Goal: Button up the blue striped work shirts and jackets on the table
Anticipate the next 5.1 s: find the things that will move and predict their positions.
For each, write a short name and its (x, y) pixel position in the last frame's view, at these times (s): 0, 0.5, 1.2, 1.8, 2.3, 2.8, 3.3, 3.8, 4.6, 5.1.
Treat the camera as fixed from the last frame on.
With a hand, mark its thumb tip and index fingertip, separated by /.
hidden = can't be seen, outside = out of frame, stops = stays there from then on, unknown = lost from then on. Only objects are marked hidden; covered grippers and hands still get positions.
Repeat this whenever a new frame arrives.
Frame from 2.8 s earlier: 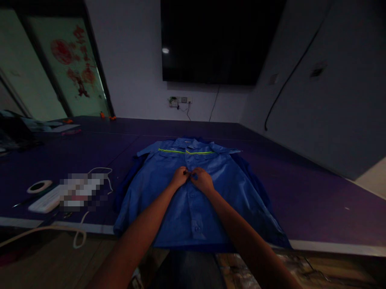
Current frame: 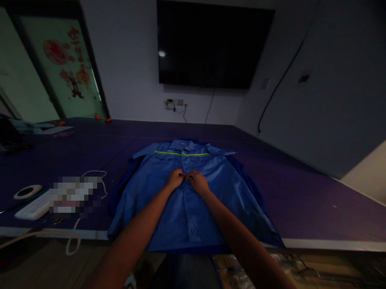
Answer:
left hand: (185, 176)/(185, 180) (185, 175)/(185, 179) (186, 175)/(186, 179) (186, 174)/(184, 179) (188, 174)/(184, 181) (194, 196)/(185, 196) (191, 196)/(183, 197) stops
right hand: (188, 178)/(186, 179) (188, 177)/(187, 178) (188, 179)/(188, 177) (189, 178)/(187, 178) (191, 176)/(189, 177) (193, 174)/(191, 173) (193, 183)/(192, 182) (187, 200)/(187, 198) (191, 198)/(186, 199) (191, 198)/(186, 198)

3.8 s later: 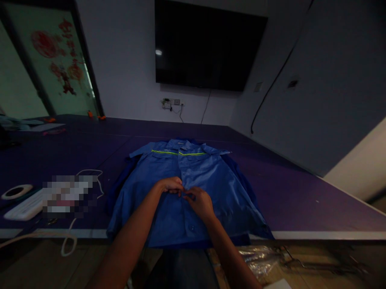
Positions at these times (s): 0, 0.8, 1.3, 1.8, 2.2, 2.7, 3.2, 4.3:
right hand: (185, 197)/(184, 195) (188, 196)/(183, 197) (188, 196)/(184, 196) (188, 197)/(183, 197) (188, 197)/(184, 197) (189, 197)/(185, 199) (188, 196)/(187, 197) (191, 189)/(190, 197)

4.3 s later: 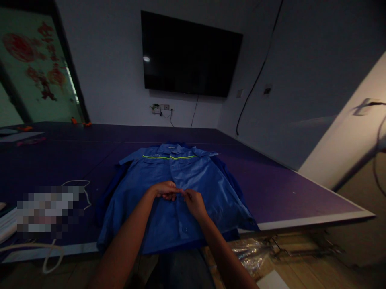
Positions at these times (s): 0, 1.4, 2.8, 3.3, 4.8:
left hand: (184, 192)/(175, 200) (186, 234)/(176, 233) (187, 230)/(177, 234) (185, 229)/(179, 233) (162, 184)/(160, 182)
right hand: (183, 191)/(182, 199) (183, 236)/(185, 231) (184, 228)/(186, 233) (182, 229)/(185, 233) (193, 227)/(197, 223)

